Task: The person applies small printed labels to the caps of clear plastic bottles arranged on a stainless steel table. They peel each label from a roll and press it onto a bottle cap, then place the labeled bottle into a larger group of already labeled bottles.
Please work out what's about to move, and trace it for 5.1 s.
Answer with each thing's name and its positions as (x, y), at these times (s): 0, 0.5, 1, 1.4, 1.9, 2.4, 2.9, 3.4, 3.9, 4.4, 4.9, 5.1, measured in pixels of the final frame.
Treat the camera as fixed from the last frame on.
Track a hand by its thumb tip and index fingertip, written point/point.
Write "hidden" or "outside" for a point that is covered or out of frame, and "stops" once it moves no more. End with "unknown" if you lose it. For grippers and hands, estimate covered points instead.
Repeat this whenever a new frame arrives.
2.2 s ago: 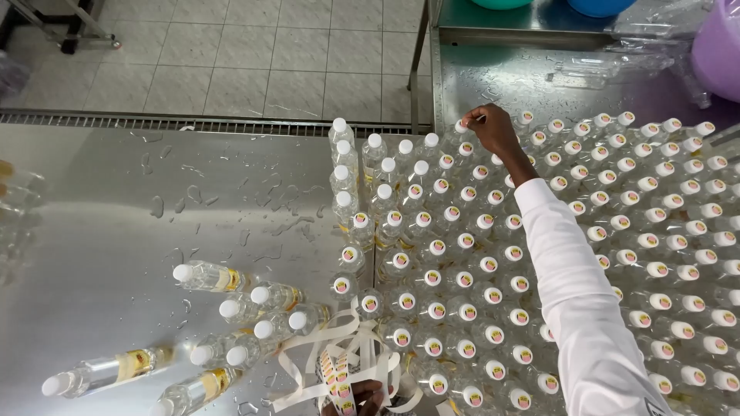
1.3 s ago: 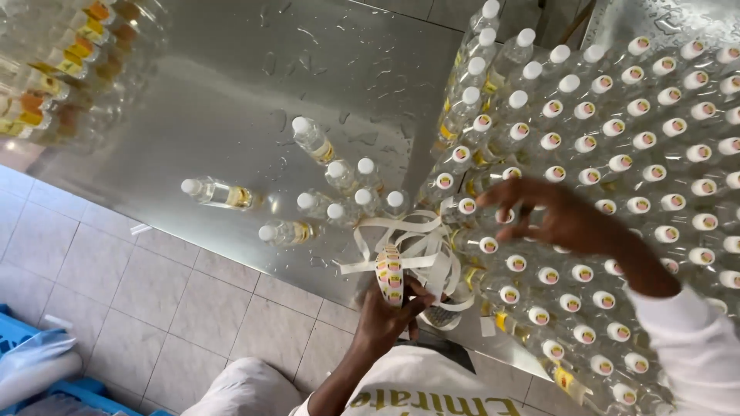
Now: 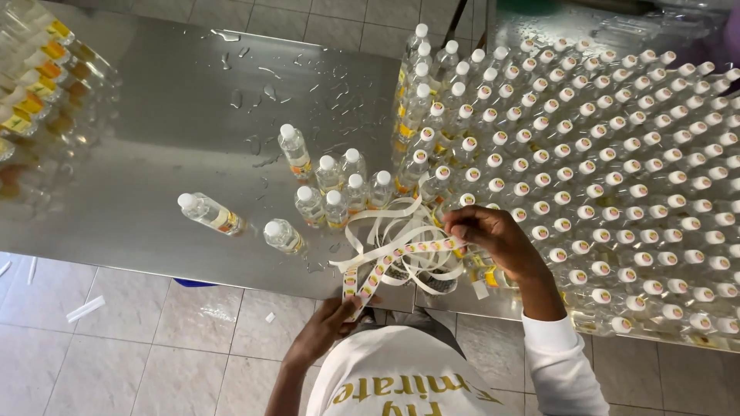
white paper strip of round printed labels: (393, 254) (382, 259) (379, 262) (396, 271) (399, 274) (381, 266) (395, 260) (397, 263) (399, 260) (406, 259) (408, 250) (415, 255)
left hand: (357, 297)/(380, 305) (334, 259)/(356, 267) (401, 277)/(404, 295) (421, 291)/(414, 293) (426, 291)/(423, 291) (409, 262)/(420, 257) (422, 270)/(434, 248) (429, 263)/(440, 254) (432, 262)/(438, 263) (437, 263)/(442, 264) (436, 253)/(445, 244) (446, 264)/(456, 254)
right hand: (455, 233)/(444, 225) (448, 278)/(443, 272) (425, 291)/(418, 285) (434, 313)/(425, 307) (447, 308)/(436, 311) (424, 287)/(431, 269) (441, 270)/(452, 243) (443, 272)/(453, 244) (439, 280)/(432, 281) (450, 277)/(445, 270) (447, 285)/(460, 262) (457, 282)/(483, 248)

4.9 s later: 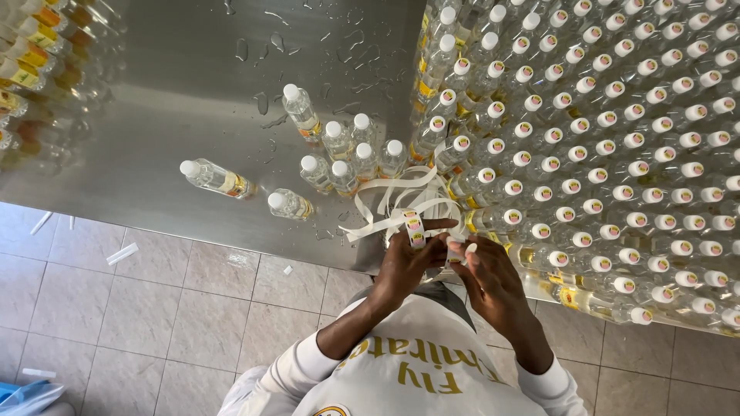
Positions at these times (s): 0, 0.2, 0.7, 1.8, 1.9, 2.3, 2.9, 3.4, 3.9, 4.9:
white paper strip of round printed labels: (414, 229) (422, 234) (428, 235) (423, 227) (426, 226) (431, 228) (439, 231) (434, 225) (423, 219) (417, 213)
left hand: (445, 233)/(456, 223) (455, 244)/(467, 234) (455, 249)/(464, 239) (448, 235)/(462, 226) (450, 236)/(462, 226) (462, 250)/(475, 227) (470, 248)/(473, 245) (470, 241)/(479, 242) (451, 225)/(464, 221) (445, 214)/(455, 212)
right hand: (455, 267)/(469, 250) (466, 264)/(497, 234) (470, 256)/(500, 228) (468, 271)/(493, 244) (465, 269)/(475, 246) (472, 255)/(500, 223) (481, 252)/(505, 219) (494, 243)/(504, 203) (562, 27)/outside (537, 2)/outside

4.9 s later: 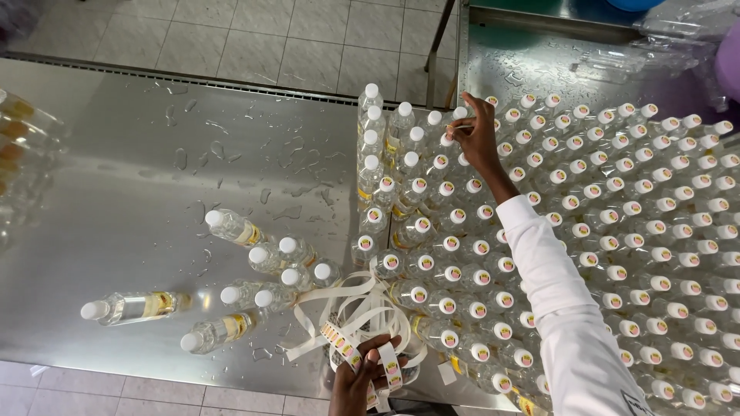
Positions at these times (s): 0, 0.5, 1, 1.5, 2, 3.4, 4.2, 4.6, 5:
white paper strip of round printed labels: (346, 347) (345, 343) (344, 340) (340, 341) (336, 342) (326, 348) (307, 361) (313, 387) (319, 379)
left hand: (372, 349)/(388, 338) (370, 343)/(386, 334) (369, 339)/(385, 331) (367, 341)/(382, 332) (361, 343)/(377, 334) (350, 350)/(368, 339) (331, 363)/(339, 329) (352, 392)/(363, 393) (349, 378)/(368, 371)
right hand: (450, 126)/(463, 94) (462, 108)/(479, 75) (460, 110)/(475, 73) (447, 108)/(460, 78) (434, 113)/(443, 82) (416, 130)/(415, 122) (349, 388)/(345, 366) (357, 400)/(351, 389) (362, 405)/(347, 414)

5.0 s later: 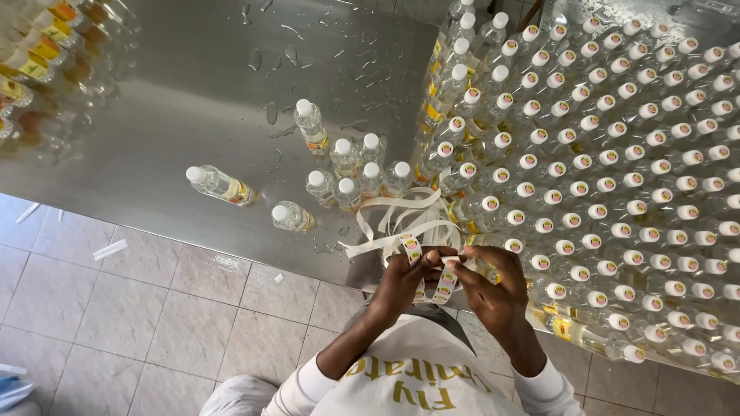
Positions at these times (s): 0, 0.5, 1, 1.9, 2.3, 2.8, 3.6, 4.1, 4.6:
white paper strip of round printed labels: (412, 246) (415, 241) (422, 243) (429, 239) (437, 243) (444, 246) stops
left hand: (434, 253)/(447, 253) (434, 244)/(447, 235) (451, 257)/(458, 252) (447, 247)/(453, 255) (460, 251)/(464, 242) (476, 253)/(481, 254) (471, 254)/(474, 262) (481, 257)/(483, 218) (476, 263)/(482, 255)
right hand: (458, 264)/(449, 265) (452, 274)/(448, 264) (465, 263)/(468, 245) (478, 279)/(476, 259) (471, 268)/(490, 231) (485, 266)/(517, 222) (484, 269)/(483, 250) (483, 270)/(503, 237) (491, 267)/(514, 229)

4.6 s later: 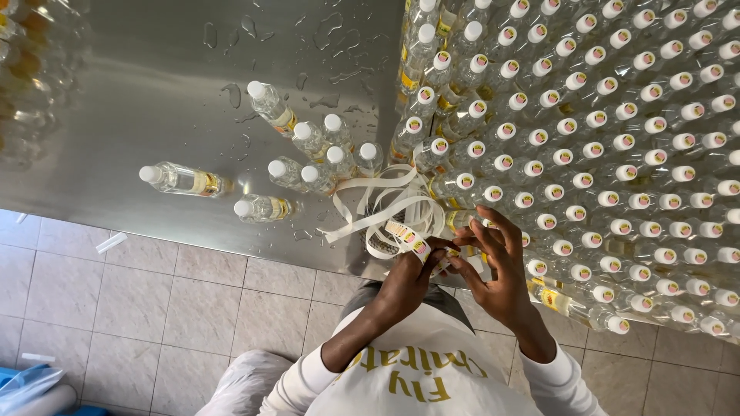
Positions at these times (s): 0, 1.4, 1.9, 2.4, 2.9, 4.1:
white paper strip of round printed labels: (410, 240) (375, 243) (365, 242) (364, 239) (357, 239) (351, 238)
left hand: (444, 252)/(451, 241) (401, 240)/(412, 236) (387, 235)/(402, 231) (387, 233)/(401, 229) (378, 233)/(394, 227) (373, 231)/(387, 226)
right hand: (454, 258)/(473, 220) (487, 69)/(508, 28) (478, 21)/outside (477, 18)/outside (430, 22)/outside (423, 20)/outside

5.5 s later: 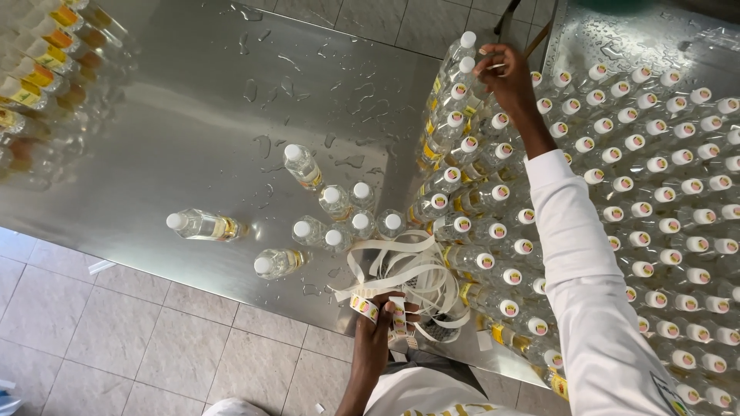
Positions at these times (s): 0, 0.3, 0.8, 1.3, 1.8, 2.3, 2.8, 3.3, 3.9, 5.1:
white paper strip of round printed labels: (368, 305) (370, 305) (376, 302) (376, 302) (371, 303) (363, 293) (374, 300) (388, 317) (395, 317) (407, 342)
left hand: (390, 301)/(403, 296) (393, 301)/(405, 296) (398, 299)/(410, 295) (400, 298)/(412, 294) (394, 299)/(405, 295) (382, 288)/(397, 281) (399, 300)/(403, 280) (423, 325)/(430, 314) (419, 318)/(420, 334) (449, 355)/(424, 378)
right hand: (476, 69)/(485, 50) (513, 57)/(515, 56) (501, 59)/(504, 56) (504, 62)/(500, 56) (498, 53)/(500, 56) (458, 158)/(452, 154) (410, 311)/(406, 291) (432, 333)/(430, 320) (434, 354)/(424, 356) (443, 365)/(450, 352)

